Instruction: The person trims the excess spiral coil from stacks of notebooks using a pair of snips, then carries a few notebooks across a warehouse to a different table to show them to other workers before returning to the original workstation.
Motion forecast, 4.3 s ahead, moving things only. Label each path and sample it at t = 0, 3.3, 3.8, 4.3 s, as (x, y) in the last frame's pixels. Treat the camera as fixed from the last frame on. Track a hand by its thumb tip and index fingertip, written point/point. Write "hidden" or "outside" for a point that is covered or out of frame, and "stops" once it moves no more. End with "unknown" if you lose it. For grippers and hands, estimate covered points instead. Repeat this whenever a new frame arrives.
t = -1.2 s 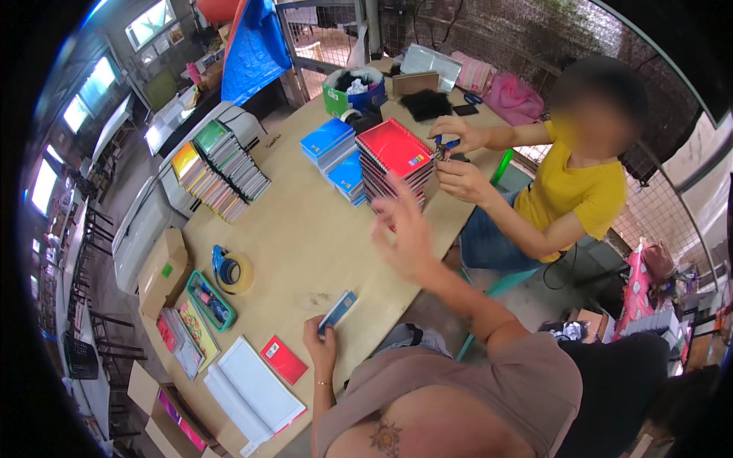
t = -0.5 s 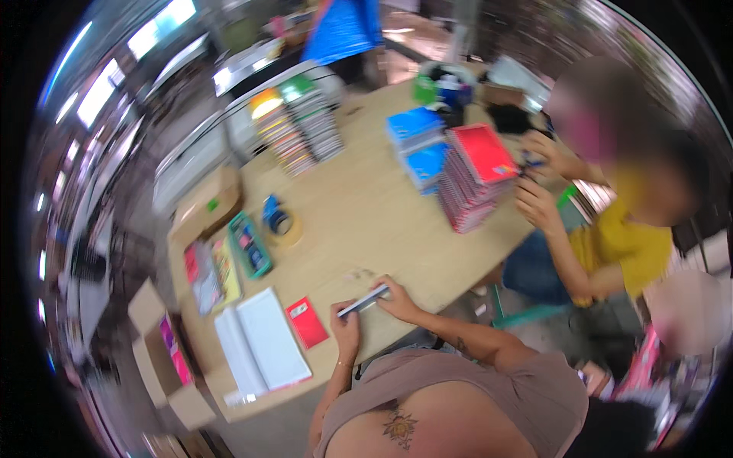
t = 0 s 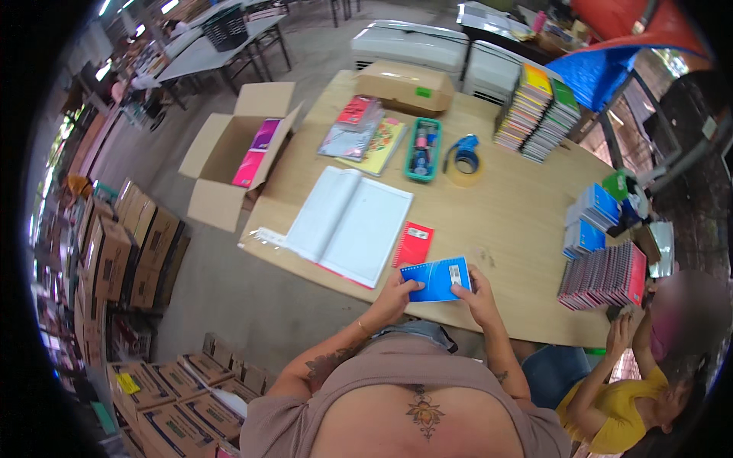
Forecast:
small blue notebook: (436, 279) (126, 121) (119, 124) (115, 120)
left hand: (420, 286)/(421, 270) (124, 122)/(125, 123) (117, 125)/(118, 127) (113, 121)/(114, 122)

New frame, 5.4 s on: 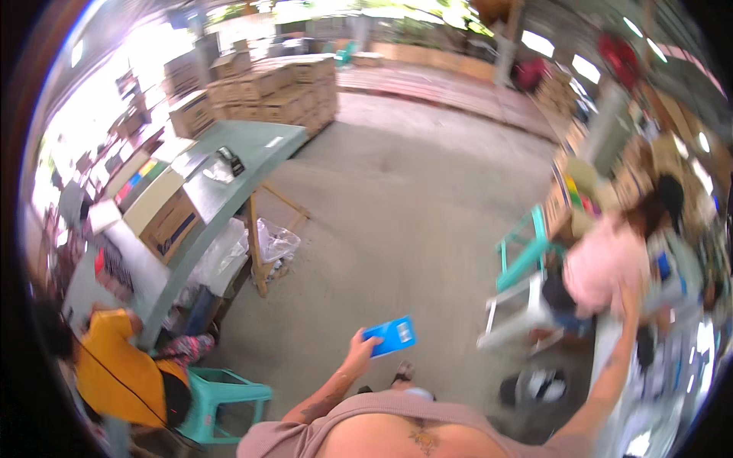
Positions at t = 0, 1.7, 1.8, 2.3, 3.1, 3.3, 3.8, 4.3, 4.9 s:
small blue notebook: (389, 337) (342, 120) (328, 112) (282, 103) (225, 96) (211, 102) (182, 108) (176, 105) (153, 110)
left hand: (374, 342)/(368, 335) (339, 121)/(336, 124) (325, 114)/(322, 116) (280, 105)/(278, 107) (221, 98)/(220, 99) (209, 104)/(208, 106) (180, 109)/(180, 111) (173, 106)/(173, 108) (151, 112)/(151, 113)
right hand: (619, 279)/(635, 268) (345, 108)/(340, 115) (331, 104)/(328, 108) (283, 98)/(282, 101) (226, 95)/(226, 97) (212, 99)/(211, 101) (183, 105)/(181, 107) (176, 104)/(176, 105) (154, 109)/(154, 110)

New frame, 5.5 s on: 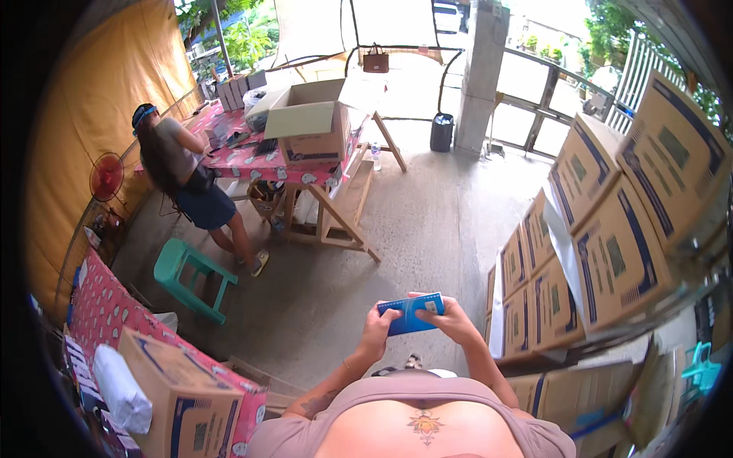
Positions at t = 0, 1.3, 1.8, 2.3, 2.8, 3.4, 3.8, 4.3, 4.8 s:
small blue notebook: (411, 314) (430, 100) (422, 83) (402, 72) (374, 73) (345, 69) (338, 65) stops
left hand: (400, 310)/(398, 307) (425, 100)/(424, 102) (361, 88)/(357, 89) (342, 96)/(337, 95) (323, 93)/(321, 95) (332, 76)/(331, 79) (343, 63)/(340, 63) stops
right hand: (419, 313)/(414, 300) (433, 100)/(431, 100) (425, 83)/(424, 82) (405, 71)/(405, 72) (377, 72)/(375, 73) (346, 67)/(344, 70) (338, 64)/(336, 66) stops

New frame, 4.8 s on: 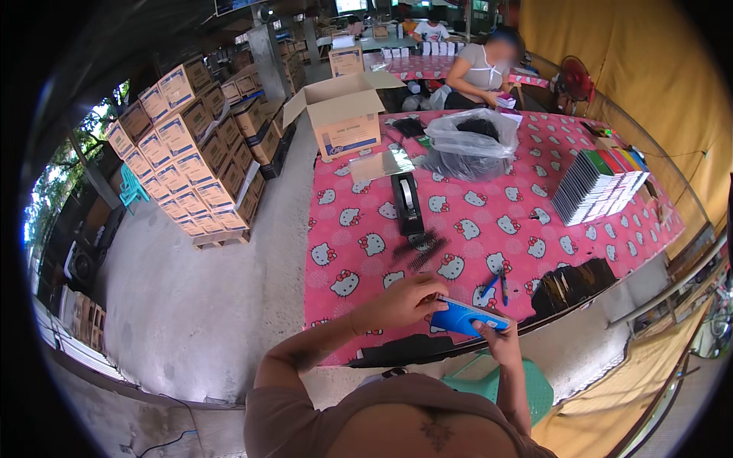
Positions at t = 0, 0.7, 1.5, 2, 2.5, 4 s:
small blue notebook: (467, 319) (469, 308) (472, 310) (478, 300) (478, 295) (467, 327)
black spiral coil: (440, 298) hidden hidden hidden (488, 292) hidden
blue-handled snips: (498, 283) (498, 283) (498, 283) (498, 283) (498, 283) (481, 309)
left hand: (445, 306)/(445, 297) (461, 312)/(446, 267) (479, 303)/(469, 254) (494, 323)/(491, 271) (489, 332)/(488, 289) (468, 310)/(473, 317)
right hand: (475, 324)/(474, 315) (471, 314)/(468, 309) (466, 312)/(464, 310) (473, 307)/(468, 305) (476, 309)/(483, 291) (490, 308)/(494, 304)

